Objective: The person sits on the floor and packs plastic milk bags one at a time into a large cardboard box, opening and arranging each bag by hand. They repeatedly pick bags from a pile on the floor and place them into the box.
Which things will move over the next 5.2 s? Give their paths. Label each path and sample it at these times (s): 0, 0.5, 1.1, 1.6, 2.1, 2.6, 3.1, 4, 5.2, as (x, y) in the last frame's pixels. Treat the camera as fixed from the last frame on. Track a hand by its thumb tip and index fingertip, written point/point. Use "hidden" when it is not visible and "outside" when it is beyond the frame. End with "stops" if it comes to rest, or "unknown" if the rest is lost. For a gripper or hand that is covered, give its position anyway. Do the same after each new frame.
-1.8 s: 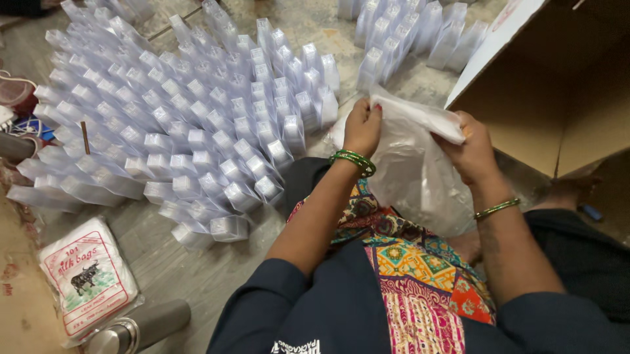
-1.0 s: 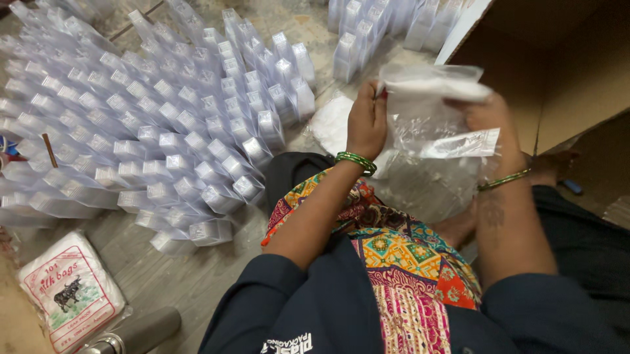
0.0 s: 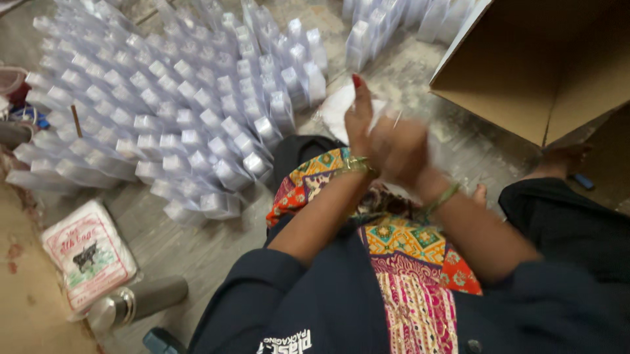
bunch of thin white plastic bags: (386, 133) (381, 136) (378, 139) (389, 132) (386, 110) (355, 85) (360, 94) (372, 137) (372, 119)
wrapped packet of white bags: (340, 110) (340, 110) (340, 110) (348, 94) (447, 149) (452, 142) stops
stack of clear plastic containers: (314, 84) (314, 84) (314, 84) (314, 84) (314, 84) (316, 75) (344, 85) (363, 84) (363, 84)
left hand: (384, 89)/(384, 102) (366, 82)/(380, 101) (364, 81)/(367, 92) (396, 100)/(408, 99) (385, 65)/(395, 86) (344, 46)/(348, 58) (352, 53)/(363, 64) (368, 81)/(376, 86) (372, 86)/(375, 81)
right hand: (366, 107)/(385, 115) (367, 91)/(373, 103) (365, 77)/(369, 86) (343, 105)/(345, 76) (413, 120)/(415, 112) (303, 73)/(303, 44) (349, 72)/(346, 66) (361, 75)/(366, 77) (393, 86)/(396, 92)

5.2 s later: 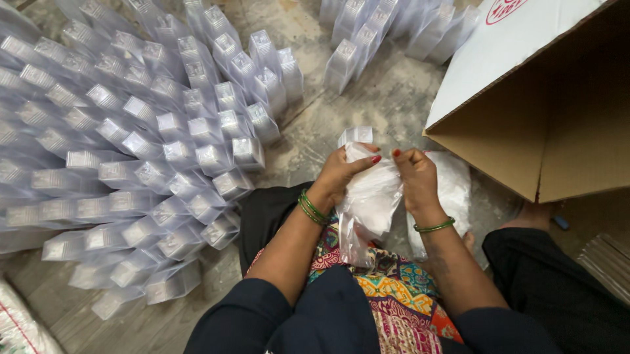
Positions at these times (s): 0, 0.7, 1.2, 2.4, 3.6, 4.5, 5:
bunch of thin white plastic bags: (372, 197) (369, 193) (367, 205) (307, 177) (307, 175) (369, 218) (375, 240)
stack of clear plastic containers: (341, 66) (341, 66) (341, 66) (338, 66) (418, 152) (376, 149) (376, 149)
single clear plastic bag: hidden hidden (382, 174) (335, 162) stops
left hand: (375, 162)/(375, 150) (364, 148)/(370, 154) (363, 148)/(368, 157) (331, 141)/(324, 137) (338, 157)/(329, 148) (352, 181)/(362, 181) (367, 213)/(367, 201)
right hand: (396, 153)/(399, 159) (399, 151)/(400, 158) (402, 148)/(387, 154) (332, 66)/(336, 33) (389, 166)/(405, 141) (380, 198)/(381, 179) (377, 205)/(381, 203)

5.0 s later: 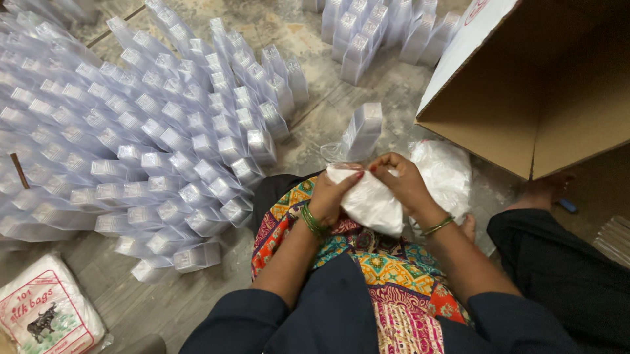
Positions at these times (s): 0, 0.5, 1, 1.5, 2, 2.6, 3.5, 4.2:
bunch of thin white plastic bags: (370, 202) (368, 198) (369, 198) (380, 198) (379, 198) (374, 199) (361, 211) (352, 176)
stack of clear plastic containers: (353, 146) (353, 146) (353, 146) (353, 146) (353, 146) (353, 146) (353, 146) (366, 147)
single clear plastic bag: hidden hidden hidden hidden hidden (374, 174) (377, 178) (377, 128)
left hand: (360, 174)/(361, 167) (350, 161)/(353, 164) (355, 169)/(358, 167) (367, 170)/(369, 170) (363, 164)/(366, 164) (357, 159)/(362, 166) (351, 158)/(351, 168) (340, 134)/(331, 135)
right hand: (371, 170)/(375, 170) (369, 172)/(369, 173) (372, 178)/(376, 176) (390, 173)/(390, 174) (387, 159)/(391, 166) (383, 160)/(387, 163) (398, 194)/(390, 187) (386, 135)/(385, 119)

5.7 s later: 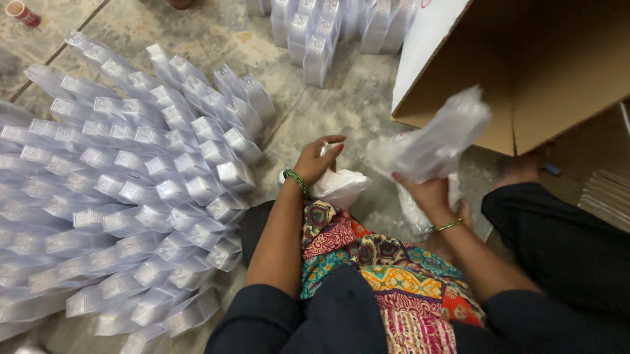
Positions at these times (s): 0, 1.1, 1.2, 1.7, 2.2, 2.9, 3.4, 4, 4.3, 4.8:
bunch of thin white plastic bags: (340, 187) (339, 178) (341, 176) (342, 180) (348, 171) (349, 164) (364, 175) (364, 180) (360, 182) (349, 179)
stack of clear plastic containers: (257, 96) (257, 96) (257, 96) (257, 96) (257, 96) (325, 118) (339, 123) stops
left hand: (341, 148)/(344, 141) (354, 148)/(352, 144) (356, 145)/(354, 144) (356, 147)/(353, 147) (356, 136)/(365, 147) (340, 117)/(360, 139) (342, 128)/(365, 131) (354, 143)/(358, 147) (355, 144)/(358, 149) (334, 141)/(339, 142)
right hand: (395, 177)/(413, 162) (420, 52)/(434, 50) (425, 47)/(437, 45) (442, 63)/(447, 64) (298, 117)/(308, 84) (332, 117)/(333, 108) (374, 160)/(376, 154) (377, 145)/(378, 144) (374, 135)/(376, 139) (387, 131)/(378, 131)

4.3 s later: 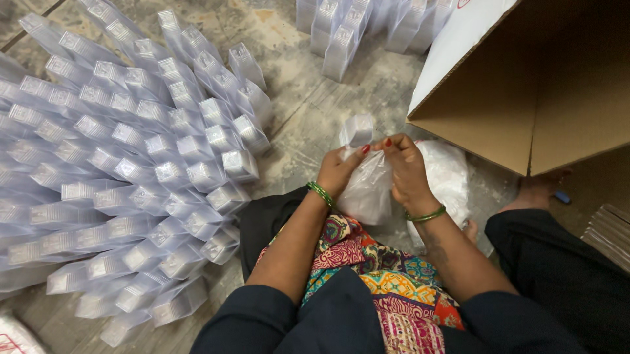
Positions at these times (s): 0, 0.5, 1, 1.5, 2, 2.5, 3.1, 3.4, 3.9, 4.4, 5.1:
bunch of thin white plastic bags: (364, 192) (354, 187) (329, 181) (296, 175) (293, 176) (293, 171) (362, 196) (382, 214) (382, 214) (369, 224) (342, 184)
stack of clear plastic containers: (357, 131) (357, 131) (357, 131) (357, 131) (357, 131) (352, 152) (358, 157) stops
stack of clear plastic containers: (338, 53) (338, 53) (338, 53) (347, 80) (367, 121) (366, 135) stops
single clear plastic bag: (372, 172) (381, 169) (352, 152) (352, 152) (352, 152) (346, 159) (336, 162) (331, 164) (331, 164) (331, 164) hidden
single clear plastic bag: hidden hidden hidden hidden hidden hidden hidden hidden (382, 186) (400, 205) (362, 145)
left hand: (364, 151)/(366, 155) (344, 145)/(348, 146) (319, 141)/(314, 138) (329, 145)/(322, 138) (324, 144)/(321, 137) (325, 138)/(324, 138) (331, 157)/(346, 160) (369, 191)/(367, 171) (361, 180)/(363, 178) (349, 171)/(355, 177) (328, 150)/(321, 148)
right hand: (387, 145)/(388, 150) (402, 144)/(392, 142) (362, 114)/(366, 102) (343, 83)/(350, 51) (354, 127)/(365, 101) (361, 159)/(365, 124) (372, 195)/(373, 179) (393, 183)/(395, 182) (403, 170)/(405, 176) (420, 167)/(401, 162) (357, 151)/(377, 113)

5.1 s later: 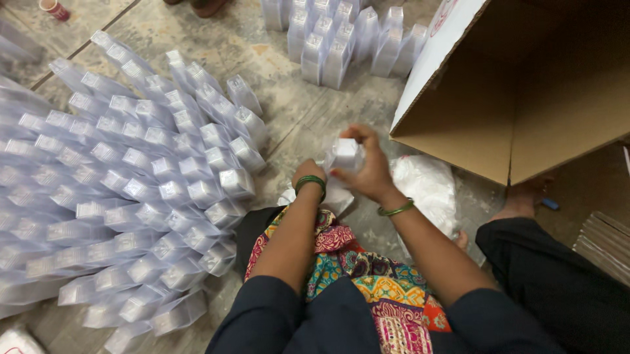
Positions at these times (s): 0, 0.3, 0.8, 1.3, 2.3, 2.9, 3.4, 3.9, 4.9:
bunch of thin white plastic bags: (335, 199) (332, 205) (337, 211) (336, 211) (313, 195) (309, 195) (362, 210) (378, 216) (355, 220)
stack of clear plastic containers: (338, 172) (341, 174) (372, 192) (466, 129) hidden hidden hidden hidden hidden
stack of clear plastic containers: (345, 152) (348, 153) (400, 156) (501, 74) hidden hidden hidden hidden hidden
stack of clear plastic containers: (250, 126) (250, 126) (250, 126) (250, 126) (250, 126) (266, 120) (354, 156) stops
single clear plastic bag: (343, 159) (346, 158) (397, 161) (495, 83) hidden hidden hidden hidden hidden
left hand: (320, 167)/(314, 165) (319, 173)/(320, 163) (345, 192)/(351, 184) (346, 187)/(350, 182) (366, 190)/(365, 181) (368, 174)/(369, 166) (365, 164)/(381, 175) (357, 169)/(370, 168) (348, 175)/(345, 183)
right hand: (338, 165)/(355, 129) (326, 183)/(331, 170) (360, 208)/(367, 193) (449, 137)/(457, 135) (340, 164)/(349, 154) (253, 124)/(259, 94) (367, 168)/(365, 141) (378, 182)/(383, 188) (391, 195)/(383, 202)

